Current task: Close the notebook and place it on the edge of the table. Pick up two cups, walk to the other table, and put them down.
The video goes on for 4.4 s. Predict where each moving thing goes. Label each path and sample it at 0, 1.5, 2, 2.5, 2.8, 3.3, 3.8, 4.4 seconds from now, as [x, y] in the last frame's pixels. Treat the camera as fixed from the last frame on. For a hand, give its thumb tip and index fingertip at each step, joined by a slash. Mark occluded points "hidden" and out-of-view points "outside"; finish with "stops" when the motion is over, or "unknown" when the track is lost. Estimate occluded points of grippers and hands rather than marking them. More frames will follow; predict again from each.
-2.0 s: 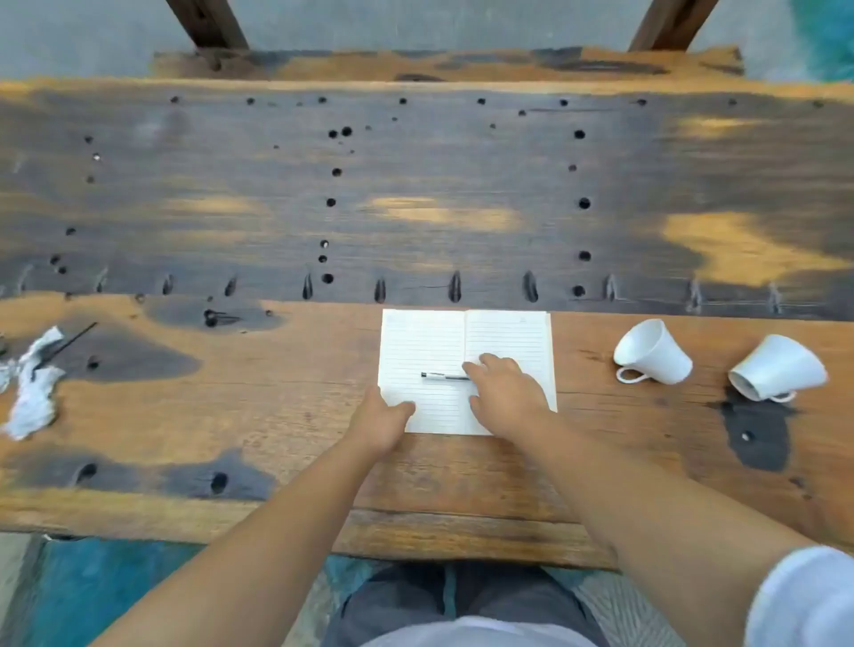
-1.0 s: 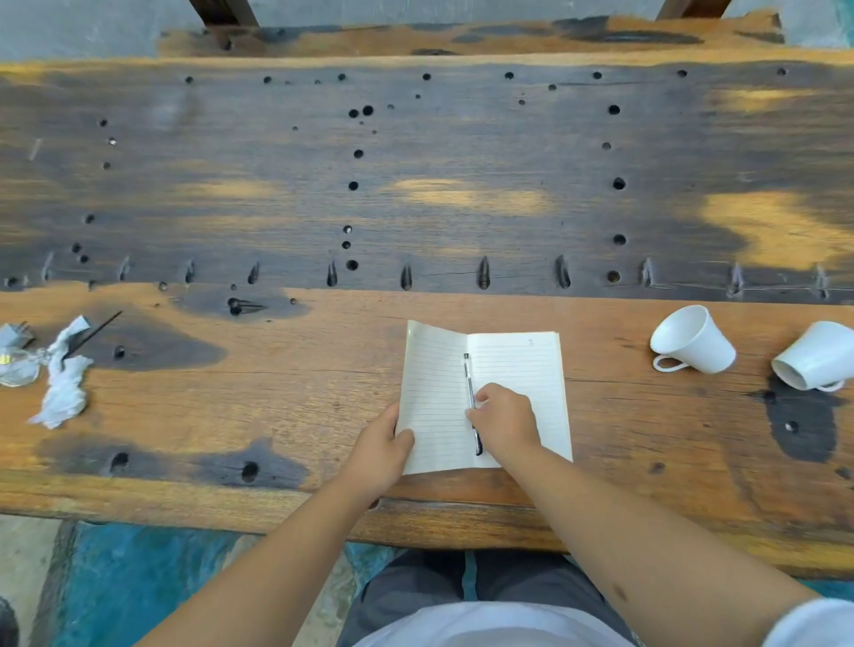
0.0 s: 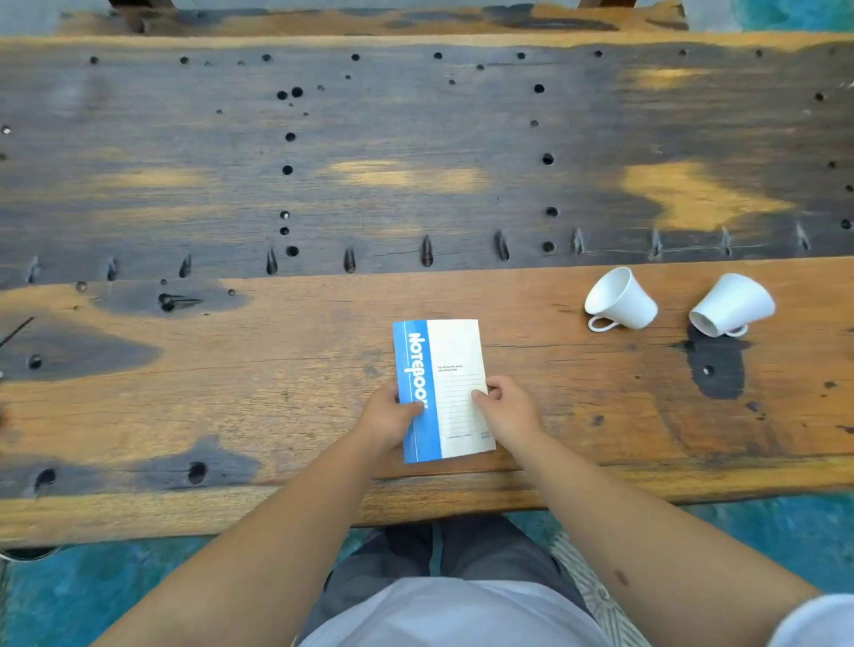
blue and white notebook: [443, 390] outside outside outside outside outside outside outside
left hand: [420, 402]/[417, 392] outside outside outside outside outside outside outside/[853, 495]
right hand: [474, 388]/[478, 386] outside outside outside outside outside outside outside

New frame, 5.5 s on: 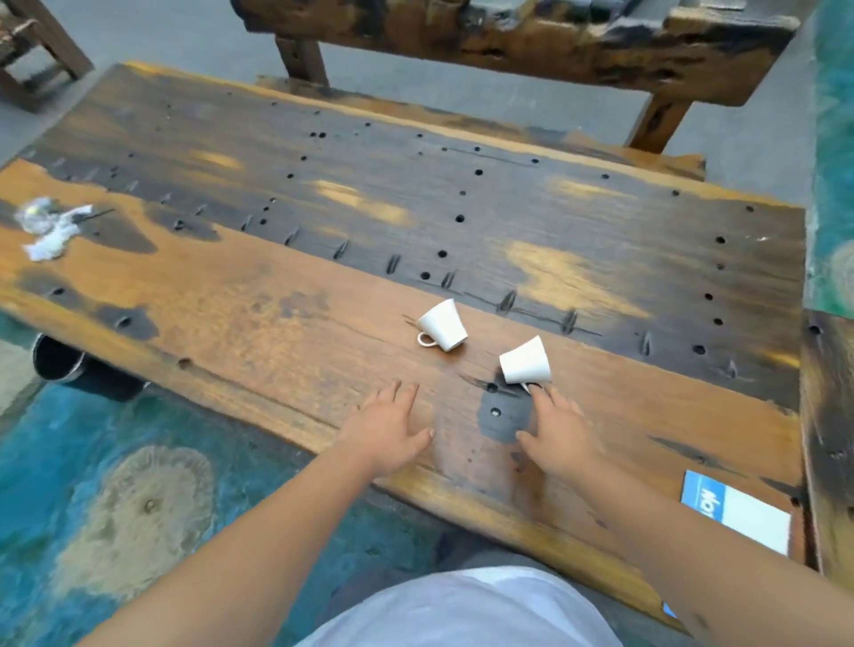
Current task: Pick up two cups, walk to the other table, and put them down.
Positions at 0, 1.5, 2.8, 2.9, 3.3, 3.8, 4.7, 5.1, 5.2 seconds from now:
white cup: [443, 326] [459, 330] [472, 341] [465, 346] [419, 372] [242, 456] outside outside outside
white cup: [526, 363] [518, 345] [518, 360] [519, 366] [484, 376] [313, 420] outside outside outside
left hand: [431, 427]/[411, 379] [450, 346]/[469, 303] [484, 360]/[474, 320] [477, 364]/[465, 323] [435, 389]/[412, 348] [267, 460]/[222, 435] outside outside outside
right hand: [517, 431]/[530, 386] [505, 359]/[532, 324] [490, 367]/[528, 340] [490, 372]/[529, 346] [458, 392]/[489, 350] [297, 453]/[307, 393] outside outside outside

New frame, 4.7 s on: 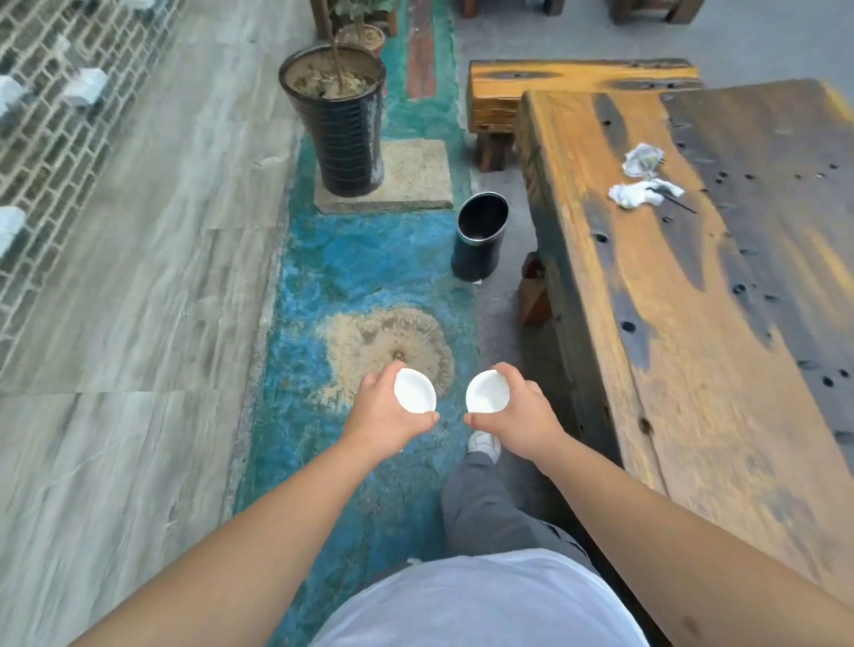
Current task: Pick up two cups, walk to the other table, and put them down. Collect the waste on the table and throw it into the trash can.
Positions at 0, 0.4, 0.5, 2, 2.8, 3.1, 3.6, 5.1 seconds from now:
white cup: [414, 392] [414, 263] [416, 239] [570, 69] [588, 100] [587, 100] [591, 86] [585, 84]
white cup: [487, 394] [479, 267] [479, 240] [590, 102] [594, 113] [595, 113] [597, 105] [595, 106]
left hand: [437, 411]/[405, 362] [437, 269]/[405, 238] [437, 242]/[408, 214] [568, 67]/[584, 56] [583, 94]/[603, 90] [582, 93]/[605, 89] [590, 81]/[616, 64] [642, 149]/[667, 139]
right hand: [464, 416]/[492, 368] [464, 278]/[483, 244] [462, 249]/[482, 219] [574, 86]/[608, 99] [583, 93]/[617, 114] [581, 95]/[620, 115] [592, 81]/[623, 114] [619, 175]/[668, 177]

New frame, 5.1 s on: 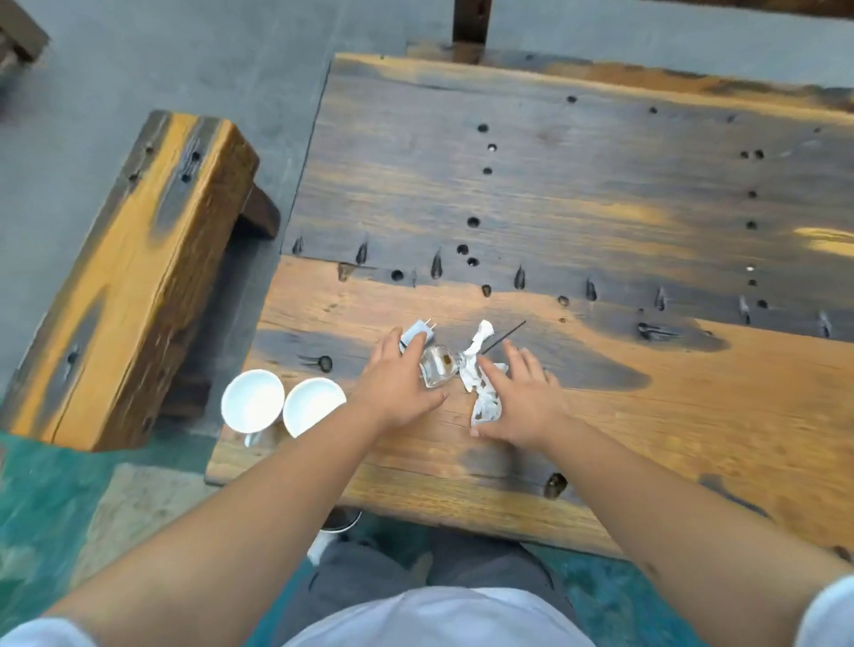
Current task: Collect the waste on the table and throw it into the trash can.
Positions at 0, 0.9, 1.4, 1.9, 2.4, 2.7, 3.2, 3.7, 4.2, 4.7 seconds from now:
waste bunch of crumpled tissues and small glass bottle: [460, 370] [463, 374] [469, 371] [444, 395] [400, 425] [346, 492] outside [238, 569] [327, 486] [348, 468]
left hand: [445, 391]/[421, 331] [449, 377]/[439, 340] [466, 382]/[441, 358] [428, 367]/[437, 361] [370, 426]/[398, 393] [305, 542]/[332, 482] outside [208, 625]/[223, 552] [318, 508]/[316, 482] [337, 475]/[327, 475]
right hand: [468, 432]/[480, 354] [500, 389]/[494, 378] [508, 372]/[505, 368] [455, 385]/[446, 362] [423, 409]/[389, 412] [389, 453]/[339, 472] outside [192, 616]/[196, 580] [306, 488]/[308, 486] [332, 457]/[327, 475]

